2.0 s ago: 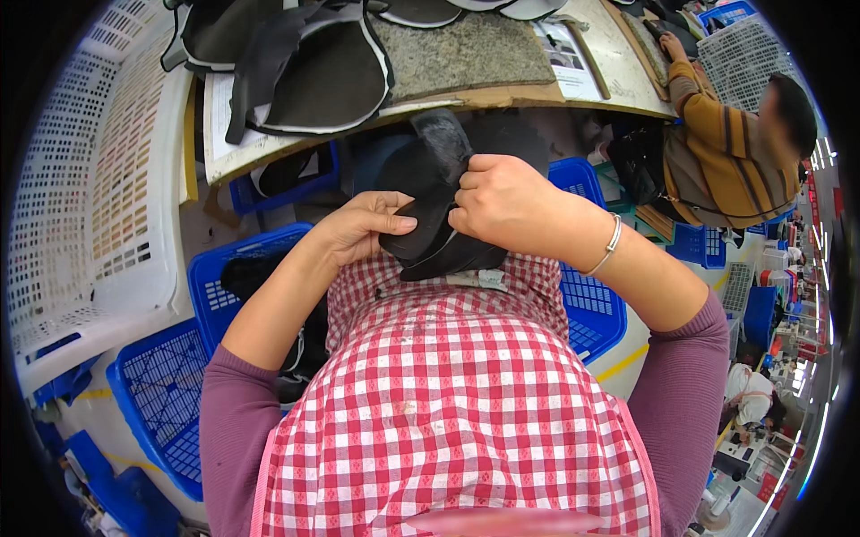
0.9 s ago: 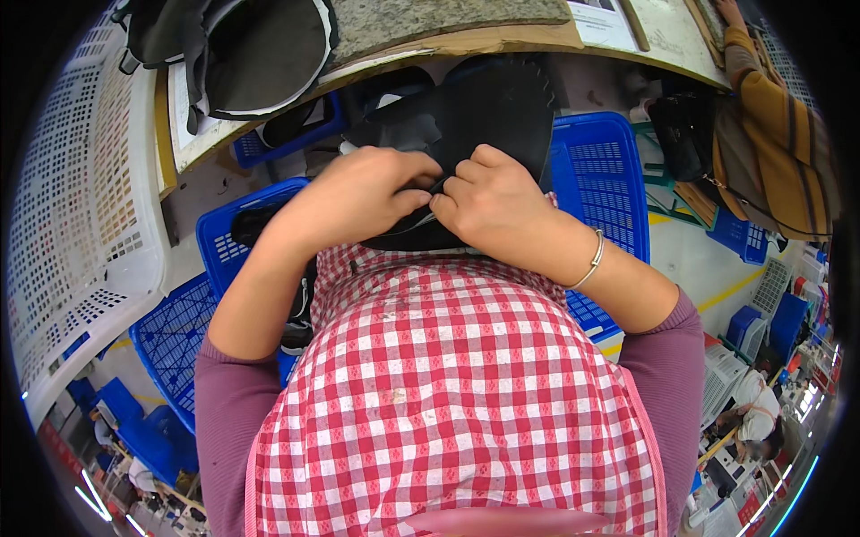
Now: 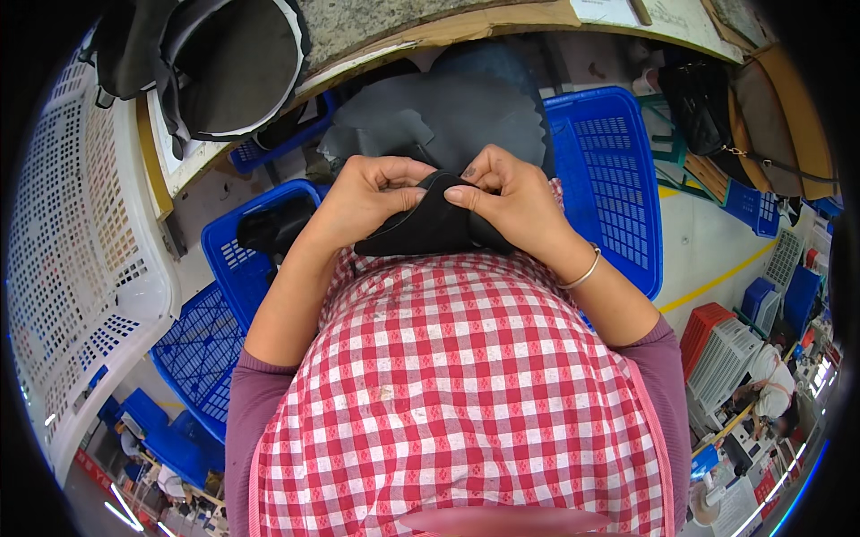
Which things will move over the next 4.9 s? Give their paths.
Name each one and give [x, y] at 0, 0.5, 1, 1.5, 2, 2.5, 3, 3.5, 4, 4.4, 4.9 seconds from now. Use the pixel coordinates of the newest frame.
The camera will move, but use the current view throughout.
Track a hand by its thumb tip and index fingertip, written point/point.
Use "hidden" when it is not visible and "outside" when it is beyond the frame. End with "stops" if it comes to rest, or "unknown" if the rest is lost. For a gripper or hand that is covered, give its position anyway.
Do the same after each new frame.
black leather shoe upper: [437, 175] [433, 173] [434, 178] [338, 226] [357, 209] [343, 213] [336, 208] [325, 210] [321, 215] [324, 216] [330, 216]
left hand: [422, 195]/[434, 176] [416, 195]/[431, 176] [428, 188]/[426, 187] [310, 192]/[319, 185] [312, 169]/[327, 166] [299, 183]/[318, 180] [300, 213]/[285, 190] [297, 218]/[276, 199] [299, 223]/[276, 204] [299, 223]/[270, 186] [297, 225]/[261, 204]
right hand: [451, 193]/[472, 186] [444, 193]/[467, 185] [473, 168]/[473, 167] [359, 202]/[383, 191] [376, 215]/[383, 202] [351, 219]/[360, 204] [356, 206]/[364, 197] [322, 169]/[319, 168] [321, 176]/[321, 170] [327, 175]/[325, 170] [333, 163]/[336, 160]

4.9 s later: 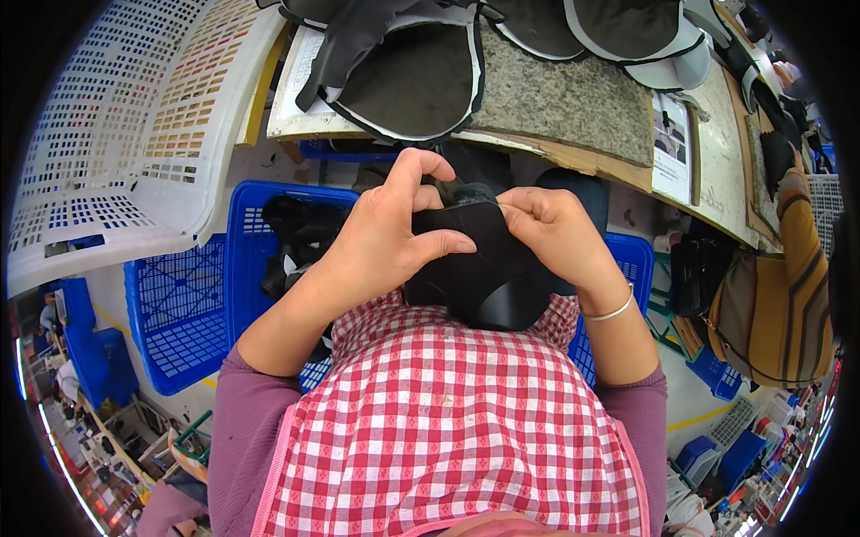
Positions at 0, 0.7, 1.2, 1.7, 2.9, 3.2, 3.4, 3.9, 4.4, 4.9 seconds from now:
black leather shoe upper: [480, 248] [479, 247] [476, 251] [478, 257] [490, 255] [490, 258] [467, 244] [448, 256] [519, 259] [505, 233]
left hand: [465, 241]/[441, 206] [463, 248]/[453, 211] [454, 239]/[441, 227] [462, 235]/[471, 179] [474, 252]/[467, 243] [466, 235]/[462, 219] [424, 151]/[425, 155] [444, 136]/[475, 133] [522, 246]/[533, 229] [403, 186]/[423, 187]
right hand: [497, 212]/[491, 209] [500, 231]/[489, 222] [472, 251]/[471, 248] [474, 244]/[482, 235] [497, 218]/[498, 219] [486, 231]/[497, 219] [480, 228]/[507, 215] [560, 266]/[559, 243] [562, 247]/[559, 229] [560, 257]/[572, 222]

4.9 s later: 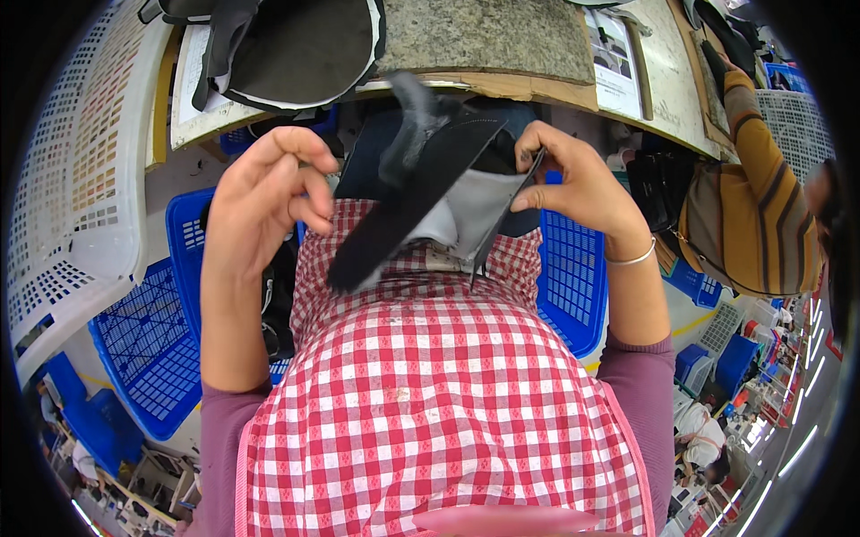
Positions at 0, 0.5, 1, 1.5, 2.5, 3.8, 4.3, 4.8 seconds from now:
black leather shoe upper: [441, 188] [422, 198] [423, 206] [442, 178] [448, 200] [431, 185] [426, 193] [425, 201]
left hand: [307, 167]/[331, 161] [400, 196]/[416, 181] [406, 258]/[404, 252] [437, 240]/[444, 227] [412, 201]/[426, 189] [385, 249]/[411, 240] [419, 165]/[423, 167] [413, 184]/[425, 171]
right hand: [509, 203]/[515, 161] [508, 248]/[505, 224] [491, 252]/[496, 226] [501, 239]/[500, 216] [471, 153]/[460, 120] [443, 191]/[442, 178] [452, 204]/[456, 196] [449, 185]/[469, 169]

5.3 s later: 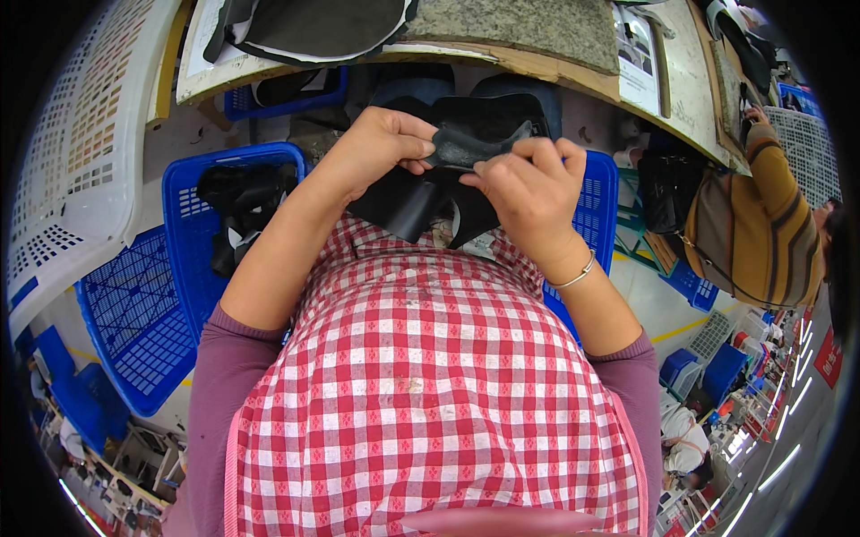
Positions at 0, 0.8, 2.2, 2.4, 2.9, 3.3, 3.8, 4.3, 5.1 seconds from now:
black leather shoe upper: [446, 172] [447, 180] [470, 183] [474, 179] [477, 175] [481, 176] [487, 178] [482, 178] [475, 179]
left hand: [431, 147]/[440, 139] [435, 166]/[446, 156] [462, 177]/[478, 159] [459, 177]/[476, 156] [469, 135]/[466, 139] [467, 136]/[462, 135] [471, 143]/[467, 144] [465, 137]/[459, 143] [472, 171]/[472, 162]
right hand: [466, 174]/[489, 174] [469, 166]/[488, 152] [511, 169]/[521, 161] [507, 173]/[519, 153] [498, 168]/[512, 153] [496, 169]/[513, 143] [495, 172]/[502, 145] [493, 175]/[505, 125] [492, 164]/[519, 173]

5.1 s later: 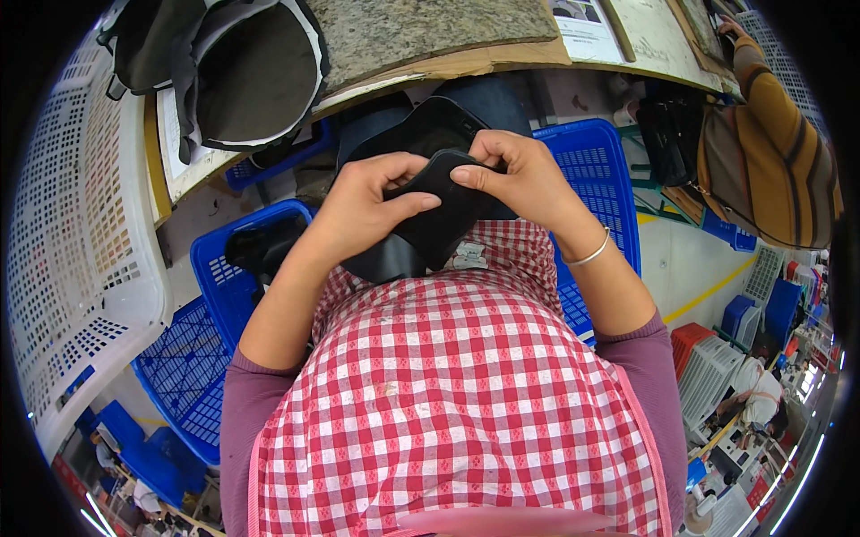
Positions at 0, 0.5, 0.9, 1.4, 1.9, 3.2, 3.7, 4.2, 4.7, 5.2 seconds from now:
black leather shoe upper: [430, 199] [426, 203] [404, 201] [428, 199] [170, 205] [69, 175] stops
black leather shoe upper: [251, 74] [251, 74] [251, 74] [251, 74] [251, 74] [374, 2] [365, 28] [382, 69] [405, 96] [374, 66]
left hand: [431, 190]/[432, 180] [441, 179]/[441, 161] [439, 154]/[423, 166] [429, 198]/[425, 180] [117, 266]/[99, 253] [316, 57]/[305, 26] [337, 111]/[339, 92] [353, 138]/[342, 111] [376, 172]/[376, 130] [331, 147]/[311, 122]
right hand: [452, 175]/[483, 174] [451, 194]/[461, 172] [431, 196]/[447, 151] [450, 183]/[455, 173] [412, 108]/[396, 75] [418, 66]/[411, 62] [397, 111]/[412, 85] [374, 101]/[390, 124] [427, 89]/[418, 103] [324, 68]/[349, 103]

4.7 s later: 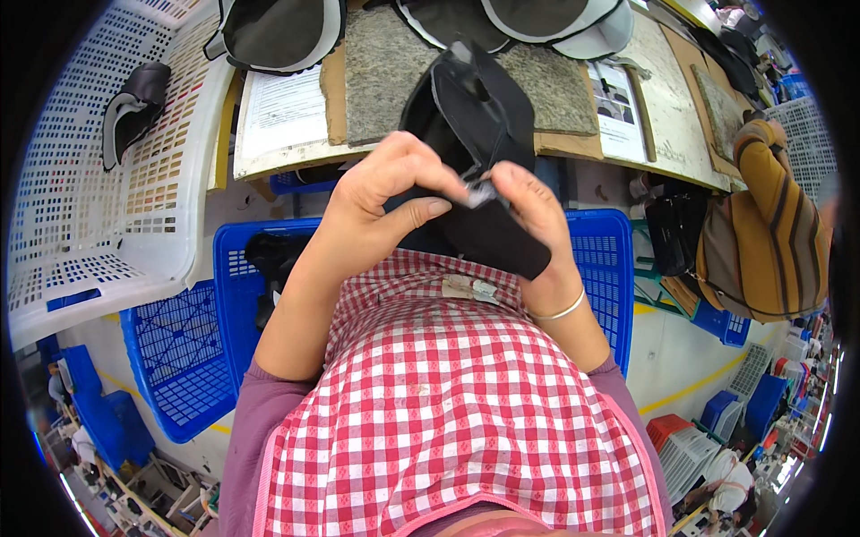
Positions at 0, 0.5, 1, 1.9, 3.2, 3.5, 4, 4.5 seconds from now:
black leather shoe upper: [470, 161] [454, 129] [478, 184] [477, 175] [471, 211] [458, 222] [478, 215] [532, 202]
left hand: [441, 216]/[454, 184] [412, 186]/[405, 160] [464, 178]/[439, 160] [462, 142]/[445, 143] [445, 150]/[457, 151] [430, 157]/[445, 142] [393, 118]/[451, 120] [349, 312]/[449, 200]
right hand: [493, 162]/[485, 171] [433, 124]/[438, 156] [483, 175]/[506, 144] [488, 150]/[503, 144] [483, 134]/[501, 161] [455, 162]/[488, 163] [551, 128]/[528, 112] [641, 116]/[612, 95]

